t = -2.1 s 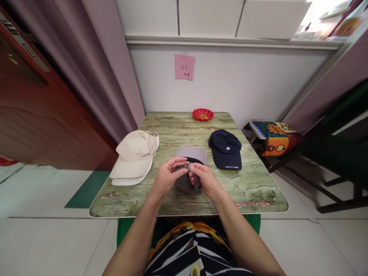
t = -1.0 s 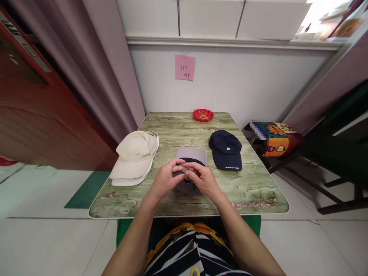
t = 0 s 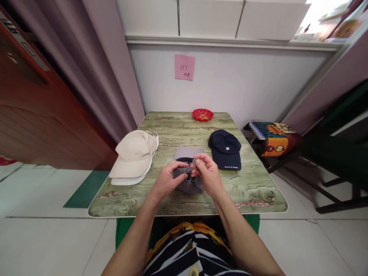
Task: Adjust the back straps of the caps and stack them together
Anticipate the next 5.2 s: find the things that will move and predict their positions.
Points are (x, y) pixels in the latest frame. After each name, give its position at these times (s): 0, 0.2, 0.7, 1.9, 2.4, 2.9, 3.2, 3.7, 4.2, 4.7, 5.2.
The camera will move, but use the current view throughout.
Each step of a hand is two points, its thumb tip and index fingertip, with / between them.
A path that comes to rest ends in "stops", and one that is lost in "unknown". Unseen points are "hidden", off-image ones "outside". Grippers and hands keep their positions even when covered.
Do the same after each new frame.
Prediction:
left hand: (187, 175)/(188, 167) (187, 173)/(186, 167) (188, 172)/(186, 168) (190, 175)/(189, 170) (190, 176)/(190, 170) (188, 174)/(188, 169) (186, 171)/(186, 166) (185, 170)/(187, 167) (183, 170)/(182, 173) (181, 170)/(181, 169) (186, 169)/(186, 170)
right hand: (196, 160)/(196, 159) (196, 161)/(196, 161) (191, 164)/(191, 164) (193, 170)/(192, 169) (195, 172)/(193, 173) (193, 166)/(195, 162) (189, 174)/(188, 165) (189, 172)/(188, 166) (190, 173)/(187, 167) (191, 173)/(187, 167) (193, 172)/(188, 166)

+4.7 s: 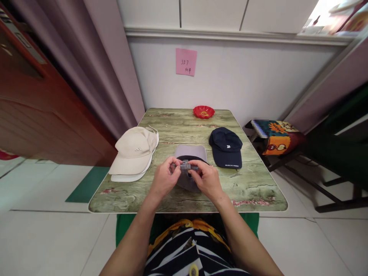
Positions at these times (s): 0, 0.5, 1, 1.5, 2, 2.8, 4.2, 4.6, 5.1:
gray baseball cap: (190, 169) (190, 168) (190, 168) (190, 168) (190, 168) (190, 166) (191, 166) (190, 163) (189, 158)
left hand: (181, 167)/(181, 166) (186, 167)/(186, 167) (187, 167)/(182, 167) (188, 171)/(184, 167) (185, 167)/(181, 168) (187, 168)/(186, 172) (189, 167)/(187, 172) (182, 169)/(179, 170) (185, 158)/(184, 154)
right hand: (191, 171)/(187, 164) (193, 170)/(188, 163) (189, 174)/(187, 165) (189, 171)/(188, 164) (189, 171)/(188, 164) (196, 165)/(196, 170) (198, 166)/(200, 172) (197, 167)/(198, 170) (193, 161)/(193, 157)

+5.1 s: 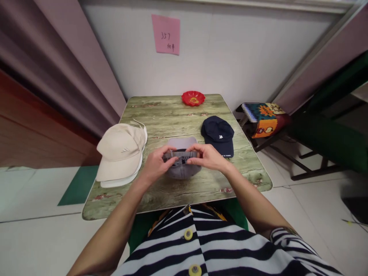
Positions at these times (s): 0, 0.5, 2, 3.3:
gray baseball cap: (182, 158) (184, 161) (185, 166) (184, 166)
left hand: (178, 158)/(177, 153) (181, 159)/(180, 154) (187, 173)/(185, 167) (182, 185)/(181, 171)
right hand: (187, 161)/(186, 155) (190, 157)/(195, 160) (191, 168)/(192, 172) (199, 163)/(190, 161)

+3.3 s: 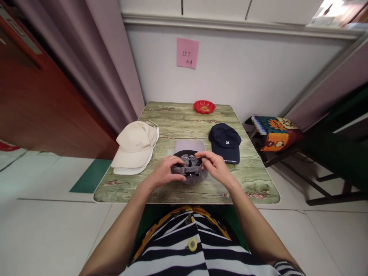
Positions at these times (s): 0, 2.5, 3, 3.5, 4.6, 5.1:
gray baseball cap: (189, 162) (177, 153) (179, 144) (192, 144) (191, 142) (201, 133)
right hand: (204, 160)/(196, 158) (194, 164)/(190, 162) (217, 153)/(204, 150) (234, 162)/(214, 143) (179, 159)/(179, 151) (213, 159)/(214, 150)

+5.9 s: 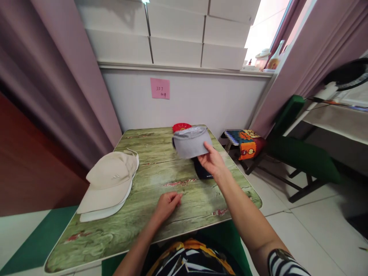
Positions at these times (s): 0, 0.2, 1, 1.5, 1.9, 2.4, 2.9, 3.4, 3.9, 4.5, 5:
gray baseball cap: (191, 142) (202, 130) (206, 156) (206, 152) stops
beige baseball cap: (108, 181) (108, 181) (108, 181) (108, 181) (108, 181) (108, 181) (108, 181) (108, 181) (109, 171) (114, 160) (162, 157)
left hand: (182, 194)/(179, 206) (180, 195)/(176, 206) (181, 195)/(177, 206) (181, 195)/(176, 205) (181, 195)/(177, 205) (180, 197)/(177, 207) (164, 191)/(165, 190) (97, 212)/(96, 214) (64, 190)/(78, 194) (101, 166)/(98, 162) (153, 180)/(150, 169)
right hand: (203, 143)/(203, 141) (211, 139)/(211, 138) (210, 173)/(216, 164) (206, 174)/(206, 162) (205, 171)/(210, 159) (206, 170)/(213, 159) (206, 172)/(210, 161) (209, 172)/(212, 163) (210, 171)/(213, 164) (211, 171)/(213, 164) (198, 163)/(189, 166)

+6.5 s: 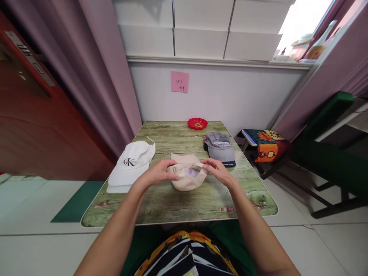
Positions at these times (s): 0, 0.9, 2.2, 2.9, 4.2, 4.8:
left hand: (179, 178)/(181, 171) (183, 174)/(182, 164) (180, 176)/(179, 167) (184, 178)/(181, 171) (184, 173)/(183, 171) (177, 167)/(178, 164)
right hand: (203, 166)/(200, 166) (197, 168)/(198, 166) (192, 169)/(192, 172) (190, 172)/(189, 177) (187, 175)/(186, 180) (188, 173)/(186, 173)

